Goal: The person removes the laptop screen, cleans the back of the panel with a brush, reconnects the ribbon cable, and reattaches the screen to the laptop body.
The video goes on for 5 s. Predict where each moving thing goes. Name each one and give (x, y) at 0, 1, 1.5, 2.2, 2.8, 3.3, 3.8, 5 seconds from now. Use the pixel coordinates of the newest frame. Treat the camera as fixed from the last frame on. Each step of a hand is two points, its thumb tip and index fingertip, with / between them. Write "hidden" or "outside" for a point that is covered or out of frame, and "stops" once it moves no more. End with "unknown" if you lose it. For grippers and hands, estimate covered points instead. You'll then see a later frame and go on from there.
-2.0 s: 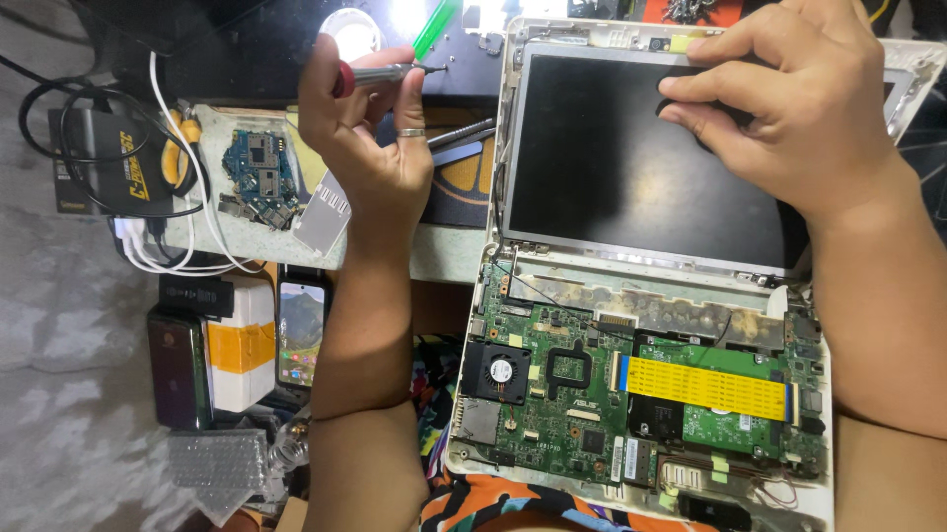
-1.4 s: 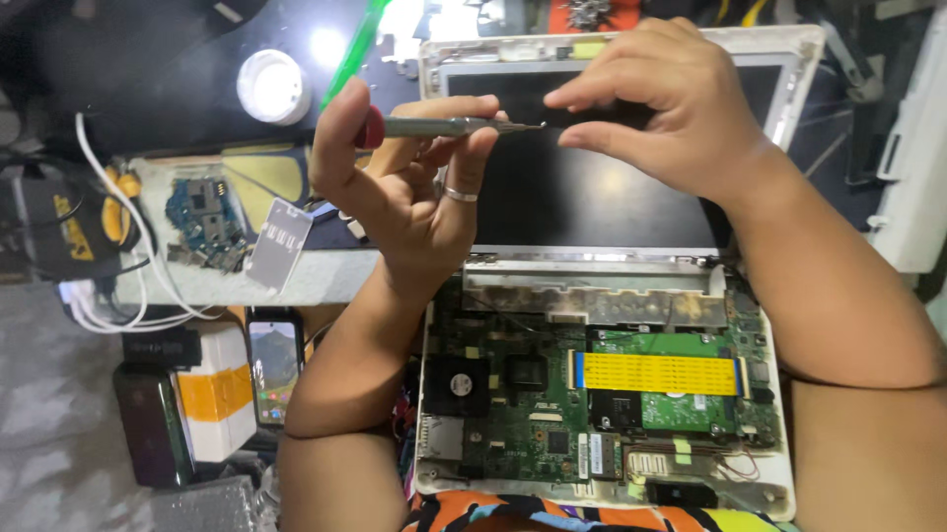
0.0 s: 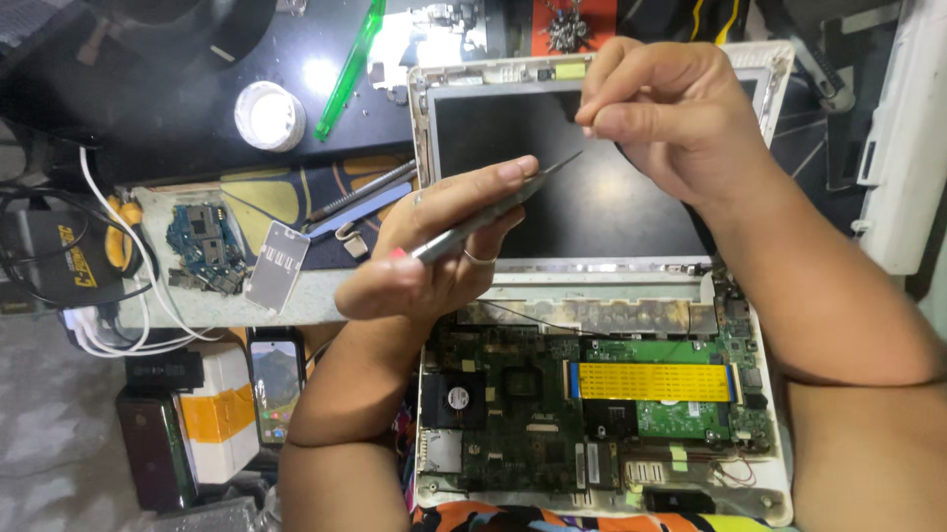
precision screwdriver with red cap: (476, 222) (498, 218) (494, 216) (488, 213) (418, 269) (415, 316) (422, 314) (434, 320)
tiny silver screw: (587, 132) (589, 130) (586, 125) (580, 127) (486, 231) (450, 278) hidden hidden
left hand: (506, 205)/(446, 191) (517, 205)/(449, 227) (515, 206)/(429, 240) (502, 211)/(433, 230) (440, 277)/(360, 288) (443, 306)/(412, 322) (441, 309)/(431, 319) (460, 329)/(460, 316)
right hand: (606, 121)/(607, 117) (606, 131)/(604, 133) (610, 121)/(600, 130) (597, 119)/(587, 131) (529, 225)/(507, 193) (526, 256)/(485, 224) (527, 255)/(487, 220) (545, 282)/(484, 219)

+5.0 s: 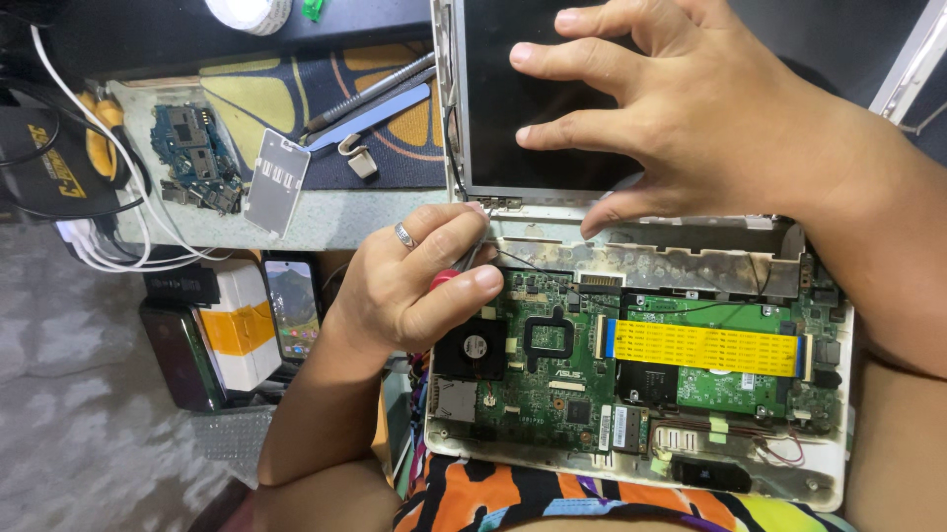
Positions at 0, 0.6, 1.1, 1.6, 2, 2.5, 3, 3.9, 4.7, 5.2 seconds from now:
left hand: (492, 274)/(493, 262) (503, 280)/(503, 261) (507, 282)/(509, 259) (499, 281)/(503, 259) (502, 281)/(506, 259) (507, 286)/(509, 263) (527, 283)/(529, 265) (516, 285)/(513, 270) (494, 260)/(496, 257) (495, 260)/(501, 258)

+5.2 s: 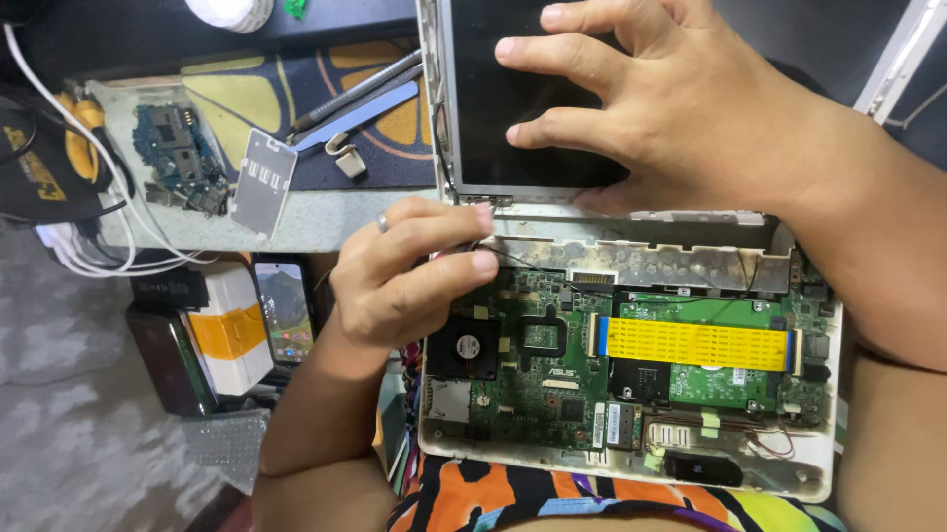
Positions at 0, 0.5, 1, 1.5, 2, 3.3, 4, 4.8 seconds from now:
precision screwdriver with red cap: (465, 248) (473, 265) (481, 252) (478, 279) (487, 266) (485, 266) (283, 61) (288, 39)
left hand: (487, 252)/(492, 248) (497, 275)/(514, 276) (520, 304)/(518, 297) (520, 289)/(532, 293) (506, 294)/(521, 288) (506, 288)/(516, 271) (294, 48)/(241, 20) (291, 52)/(213, 37)
right hand: (597, 197)/(525, 134) (603, 198)/(527, 137) (599, 201)/(531, 137) (597, 199)/(530, 139) (597, 197)/(528, 139) (599, 199)/(525, 140) (580, 199)/(540, 149) (565, 134)/(547, 82)

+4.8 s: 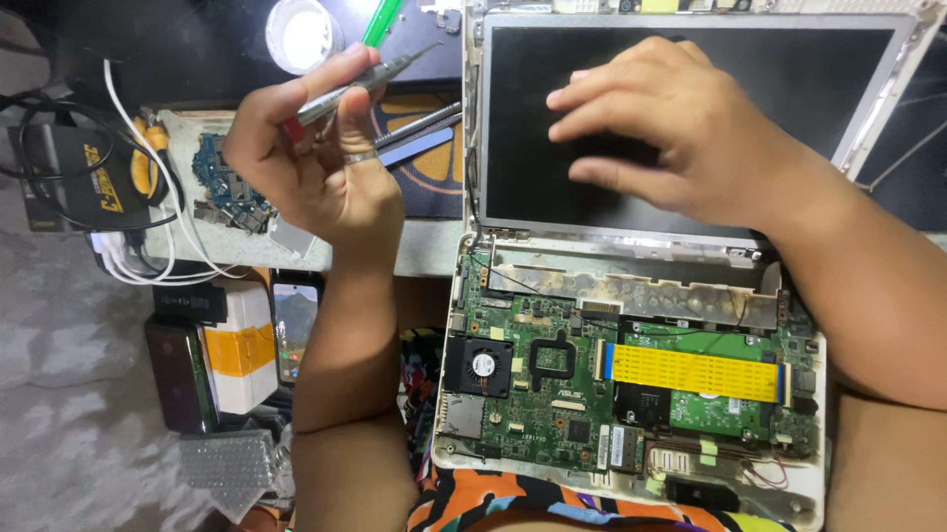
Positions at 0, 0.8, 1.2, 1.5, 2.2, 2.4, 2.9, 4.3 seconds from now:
precision screwdriver with red cap: (355, 89) (497, 157) (504, 170) (505, 169) (506, 169) (556, 194) (756, 353) (747, 310)
tiny silver screw: (441, 43) (592, 111) (601, 117) (601, 118) (606, 117) (662, 133) (833, 276) hidden
left hand: (356, 98)/(296, 84) (490, 180)/(434, 165) (484, 200)/(425, 191) (494, 193)/(431, 191) (487, 205)/(433, 201) (542, 223)/(477, 196) (725, 357)/(774, 374) (739, 320)/(781, 318)
right hand: (577, 178)/(565, 134) (588, 124)/(604, 109) (605, 128)/(612, 115) (598, 127)/(610, 118) (602, 138)/(598, 105) (595, 150)/(577, 116) (597, 161)/(584, 158) (608, 159)/(583, 156)

